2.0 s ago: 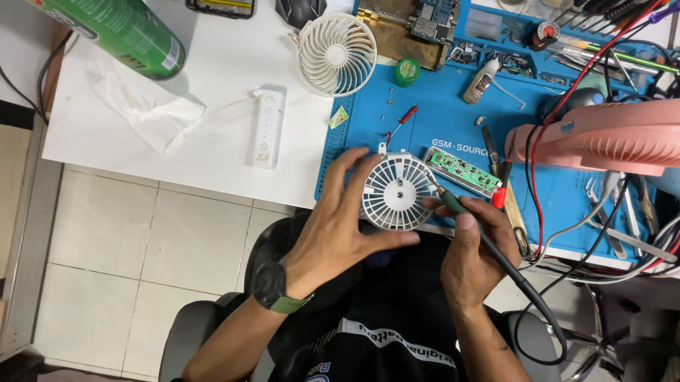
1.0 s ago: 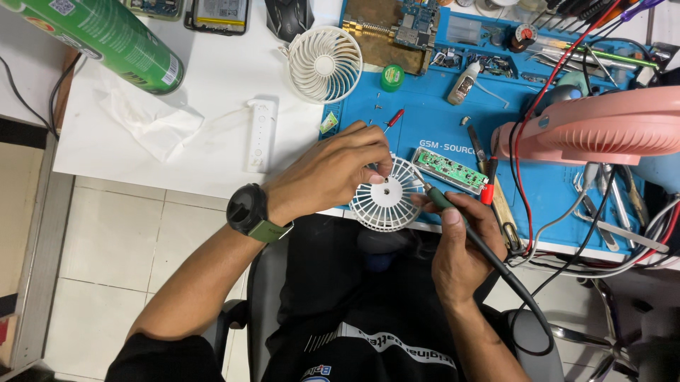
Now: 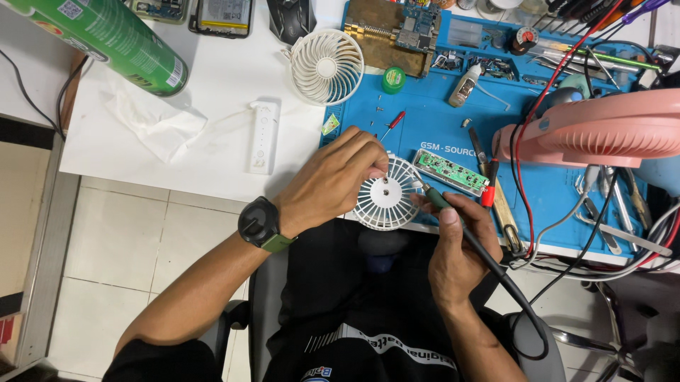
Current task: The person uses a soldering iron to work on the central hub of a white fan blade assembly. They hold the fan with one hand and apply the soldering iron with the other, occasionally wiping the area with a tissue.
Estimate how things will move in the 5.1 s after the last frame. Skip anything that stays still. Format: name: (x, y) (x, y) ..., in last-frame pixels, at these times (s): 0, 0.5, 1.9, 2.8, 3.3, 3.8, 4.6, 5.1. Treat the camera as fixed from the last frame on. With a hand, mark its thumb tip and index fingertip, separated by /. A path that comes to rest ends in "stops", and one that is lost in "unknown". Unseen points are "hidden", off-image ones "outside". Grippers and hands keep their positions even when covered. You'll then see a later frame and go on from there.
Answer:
green and black soldering iron: (469, 233) (468, 233) (464, 232) (481, 245) (473, 248) (458, 257) (364, 259) (322, 249)
white tissue: (155, 121) (155, 121) (155, 121) (155, 121) (155, 121) (303, 188) (287, 187) (293, 172)
left hand: (384, 171)/(381, 179) (382, 181)/(382, 188) (338, 163)/(330, 171) (307, 169)/(312, 160) (184, 142)/(134, 113) (292, 202)/(303, 196) (279, 197)/(270, 184) (283, 205)/(300, 187)
right hand: (449, 214)/(448, 199) (447, 210)/(448, 197) (444, 211)/(443, 200) (458, 231)/(462, 218) (463, 246)/(468, 225) (443, 250)/(447, 229) (338, 243)/(347, 225) (304, 235)/(307, 224)

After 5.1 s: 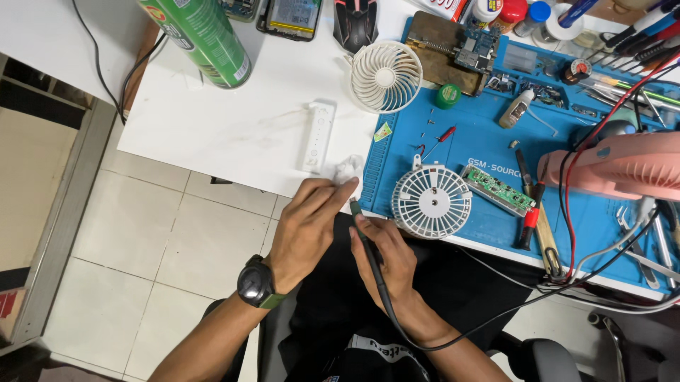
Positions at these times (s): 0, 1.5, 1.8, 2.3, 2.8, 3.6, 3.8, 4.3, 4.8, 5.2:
green and black soldering iron: (370, 253) (499, 265) (499, 271) (499, 272) (499, 270) (499, 272) (501, 271) (496, 273) (499, 272) (473, 260)
white tissue: (346, 174) (351, 157) stops
left hand: (336, 205)/(357, 189) (442, 245)/(429, 194) (441, 243)/(428, 198) (437, 243)/(425, 199) (438, 243)/(426, 202) (435, 242)/(426, 206) (435, 242)/(425, 206) (434, 241)/(425, 206) (434, 241)/(426, 202) (437, 237)/(423, 192)
right hand: (352, 236)/(357, 226) (468, 240)/(480, 230) (469, 244)/(477, 240) (470, 246)/(480, 237) (471, 243)/(480, 237) (471, 247)/(476, 240) (475, 243)/(480, 239) (471, 246)/(475, 239) (472, 248)/(484, 242) (455, 245)/(466, 235)

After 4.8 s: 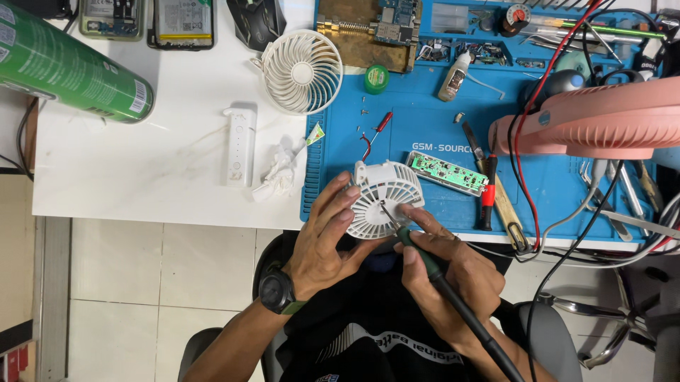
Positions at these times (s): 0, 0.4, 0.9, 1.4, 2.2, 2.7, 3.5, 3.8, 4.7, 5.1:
green and black soldering iron: (439, 281) (413, 269) (411, 270) (416, 270) (424, 271) (425, 271) (425, 274) (426, 272) (456, 280) (438, 285)
left hand: (385, 243)/(354, 216) (387, 238)/(350, 204) (385, 238)/(355, 209) (387, 238)/(356, 212) (387, 239)/(356, 214) (387, 239)/(357, 216) (384, 239)/(358, 221) (385, 238)/(358, 220) (386, 240)/(349, 193) (385, 239)/(352, 205)
right hand: (407, 260)/(422, 248) (394, 255)/(402, 243) (390, 251)/(399, 238) (394, 249)/(403, 236) (399, 249)/(406, 237) (400, 250)/(409, 236) (395, 253)/(405, 244) (399, 251)/(407, 244) (426, 259)/(436, 247) (404, 251)/(403, 246)

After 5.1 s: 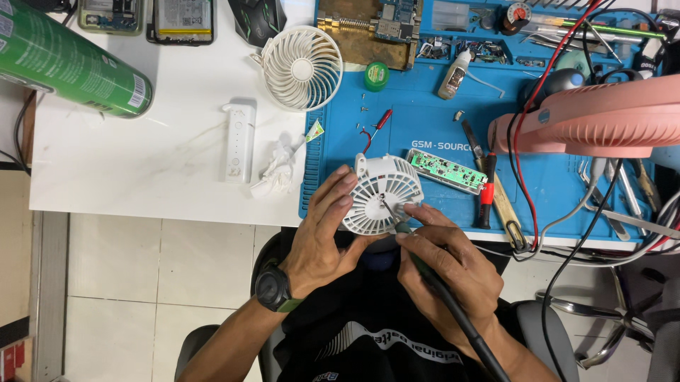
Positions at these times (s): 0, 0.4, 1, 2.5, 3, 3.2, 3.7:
white round fan housing with motor hub: (380, 195) (383, 198) (385, 200) (373, 179) stops
green and black soldering iron: (436, 282) (432, 286) (459, 283) (346, 250) (351, 253) (316, 265) (457, 292)
white tissue: (276, 170) (276, 170) (276, 170) (276, 190) (282, 185) (280, 181) (286, 185)
left hand: (383, 237)/(351, 202) (383, 238)/(355, 208) (376, 236)/(357, 211) (262, 203)/(273, 193) (268, 208)/(287, 194) (269, 208)/(290, 187) (280, 203)/(281, 182)
right hand: (402, 249)/(402, 243) (402, 253)/(400, 247) (413, 261)/(408, 242) (299, 224)/(307, 207) (310, 228)/(318, 215) (293, 231)/(289, 224) (436, 281)/(438, 266)

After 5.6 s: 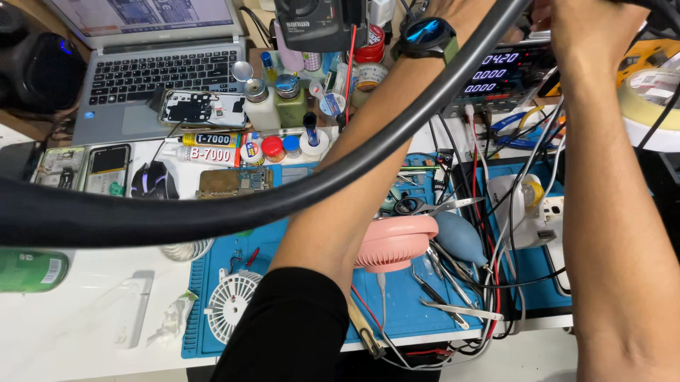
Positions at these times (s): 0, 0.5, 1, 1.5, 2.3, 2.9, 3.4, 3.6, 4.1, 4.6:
green and black soldering iron: hidden hidden hidden hidden (497, 206) (455, 269) (450, 247) (485, 237) (514, 205) (513, 187)
pink desk fan: (390, 241) (390, 241) (390, 241) (390, 241) (390, 241) (391, 263) (383, 241) stops
right hand: outside/(543, 6) outside/(537, 4) (584, 0)/(580, 18) (631, 196)/(611, 190) (464, 184)/(463, 171) (415, 297)/(428, 269) (409, 263)/(424, 229) (465, 238)/(466, 208) (487, 191)/(479, 192) (487, 176)/(475, 168)

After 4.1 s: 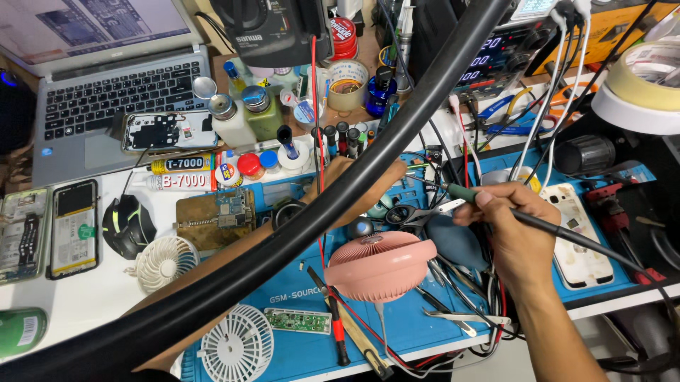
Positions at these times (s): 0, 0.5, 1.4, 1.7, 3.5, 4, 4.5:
green and black soldering iron: (512, 213) (509, 193) outside outside hidden hidden outside
left hand: (377, 173)/(398, 177) (384, 183)/(382, 135) (524, 23)/outside (520, 48)/outside outside outside outside
right hand: (482, 200)/(473, 201) (481, 183)/(466, 174) outside outside unknown

